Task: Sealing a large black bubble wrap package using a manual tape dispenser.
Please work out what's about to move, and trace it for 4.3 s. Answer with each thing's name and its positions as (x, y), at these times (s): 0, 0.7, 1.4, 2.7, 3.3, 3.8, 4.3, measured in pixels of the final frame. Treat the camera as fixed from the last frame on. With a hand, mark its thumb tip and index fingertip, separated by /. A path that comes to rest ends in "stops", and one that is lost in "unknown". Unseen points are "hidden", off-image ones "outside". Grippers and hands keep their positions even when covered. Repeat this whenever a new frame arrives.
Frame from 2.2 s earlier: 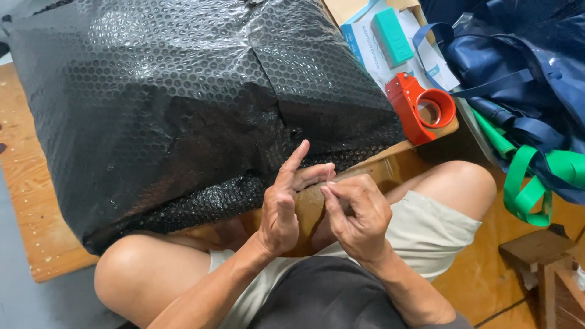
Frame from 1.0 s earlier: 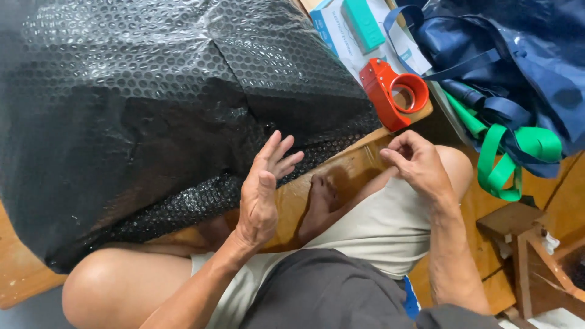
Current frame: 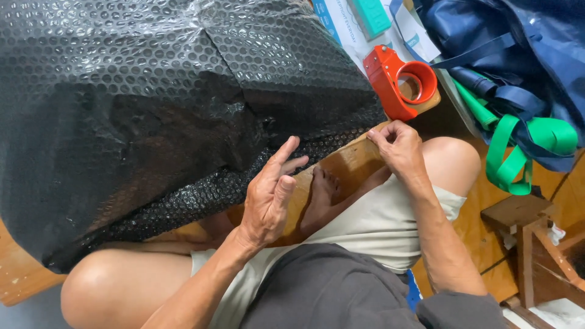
large black bubble wrap package: (163, 108) (163, 108) (158, 112) (165, 100) (167, 93) (165, 98) (168, 103)
piece of clear tape: (370, 140) (377, 151) stops
left hand: (290, 179)/(293, 138) (277, 171)/(263, 143) (185, 148)/(145, 123) (188, 127)/(149, 93) (140, 139)/(185, 120) (187, 143)/(198, 135) (189, 137)/(199, 129)
right hand: (372, 133)/(379, 140) (396, 135)/(392, 142) (211, 162)/(197, 149) (243, 114)/(250, 116) (242, 107)/(249, 113) (238, 115)/(252, 122) (240, 193)/(240, 181)

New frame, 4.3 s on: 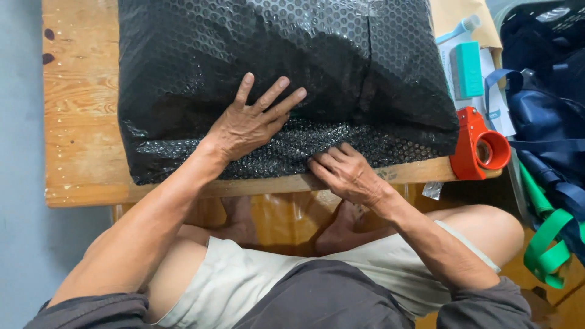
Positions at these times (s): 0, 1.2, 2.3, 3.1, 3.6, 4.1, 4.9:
large black bubble wrap package: (282, 78) (281, 55) (283, 45) (287, 39) (286, 39) (287, 42) (285, 54)
left hand: (274, 114)/(288, 110) (297, 126)/(292, 102) (290, 110)/(284, 107) (285, 96)/(276, 93) (285, 95)/(276, 94) (286, 96)/(276, 94) (287, 91)/(271, 89)
right hand: (313, 171)/(311, 163) (330, 112)/(316, 104) (343, 97)/(353, 96) (352, 96)/(356, 86) (366, 101)/(372, 93) (363, 87)/(380, 90) (433, 208)/(428, 207)

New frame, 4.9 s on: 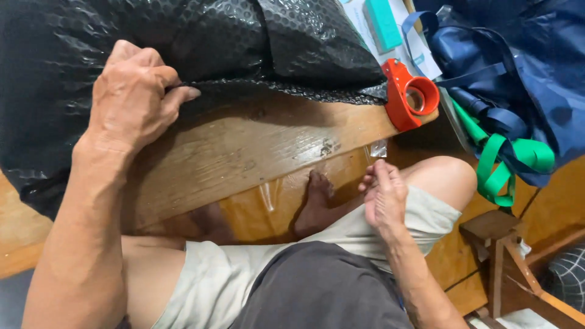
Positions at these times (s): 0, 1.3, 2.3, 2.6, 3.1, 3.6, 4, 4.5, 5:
large black bubble wrap package: (174, 50) (155, 48) (159, 40) (159, 38) (156, 36) (145, 40) (150, 48) (154, 49) (151, 53)
left hand: (190, 89)/(171, 92) (187, 95)/(173, 91) (187, 99)/(178, 103) (189, 100)/(178, 102) (188, 97)/(178, 99) (185, 103)/(177, 105) (188, 90)/(172, 79) (189, 91)/(210, 88) (184, 91)/(219, 80)
right hand: (382, 165)/(378, 166) (264, 88)/(270, 83) (278, 97)/(280, 100) (293, 97)/(286, 94) (285, 85)/(282, 80) (269, 81)/(275, 82) (258, 69)/(269, 58) (266, 71)/(278, 57) (304, 144)/(310, 145)

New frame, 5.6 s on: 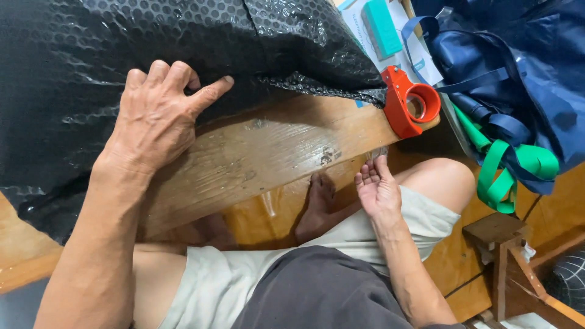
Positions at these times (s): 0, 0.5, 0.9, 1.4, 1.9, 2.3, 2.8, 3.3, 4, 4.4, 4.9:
large black bubble wrap package: (155, 59) (156, 60) (158, 72) (141, 62) (137, 64) (139, 61) (137, 58) (140, 54) (148, 50) (154, 46) (152, 51)
piece of clear tape: (378, 154) (381, 150) (331, 165) (204, 114) (198, 104) (197, 99) (198, 89) (200, 91) (208, 85) (212, 88) (209, 98)
left hand: (193, 101)/(227, 76) (192, 101)/(227, 76) (191, 106)/(223, 83) (189, 97)/(215, 71) (172, 99)/(181, 58) (176, 100)/(168, 54) (178, 102)/(168, 65) (178, 102)/(169, 68) (191, 100)/(180, 76) (208, 104)/(188, 69) (211, 100)/(183, 67)
right hand: (384, 158)/(375, 161) (387, 155)/(385, 158) (337, 172)/(348, 166) (217, 111)/(228, 99) (221, 102)/(222, 88) (212, 94)/(211, 84) (215, 91)/(209, 59) (216, 108)/(216, 67) (221, 94)/(230, 84) (219, 90)/(233, 85) (222, 94)/(226, 45)

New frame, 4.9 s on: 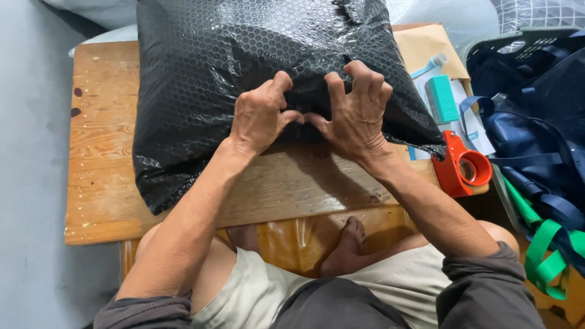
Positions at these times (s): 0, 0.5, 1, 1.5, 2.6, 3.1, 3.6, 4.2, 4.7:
piece of clear tape: (304, 114) (302, 111) hidden hidden hidden hidden hidden (294, 121) (294, 121)
left hand: (297, 118)/(290, 88) (290, 108)/(286, 85) (284, 104)/(289, 88) (288, 104)/(288, 87) (286, 103)/(286, 89) (290, 106)/(294, 105) (292, 109)/(302, 70) (288, 128)/(298, 72) (298, 133)/(303, 68)
right hand: (307, 115)/(329, 78) (308, 110)/(330, 68) (301, 105)/(328, 69) (306, 108)/(325, 72) (306, 123)/(326, 72) (332, 138)/(347, 104) (346, 142)/(359, 109) (297, 128)/(328, 83) (328, 142)/(372, 99)

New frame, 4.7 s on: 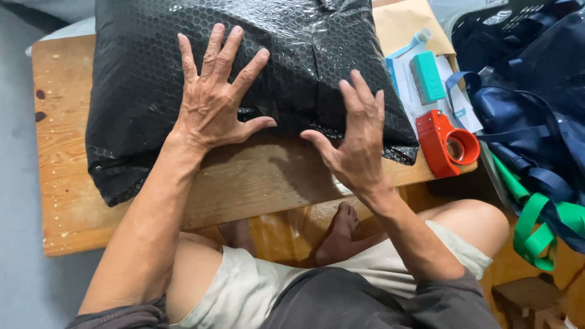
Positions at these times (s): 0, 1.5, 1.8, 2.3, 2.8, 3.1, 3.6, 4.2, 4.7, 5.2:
left hand: (271, 123)/(268, 54) (325, 135)/(320, 136) (326, 134)/(321, 134) (329, 130)/(325, 129) (328, 117)/(325, 121) (327, 113)/(325, 119) (340, 110)/(326, 117) (369, 137)/(388, 136) (370, 139)/(385, 132) (366, 138)/(385, 131)
right hand: (302, 132)/(342, 83) (326, 127)/(321, 130) (339, 120)/(326, 117) (340, 137)/(332, 129) (385, 143)/(393, 140) (390, 134)/(396, 132) (389, 132)/(394, 132) (391, 126)/(392, 130) (396, 136)/(408, 128) (421, 132)/(423, 129)

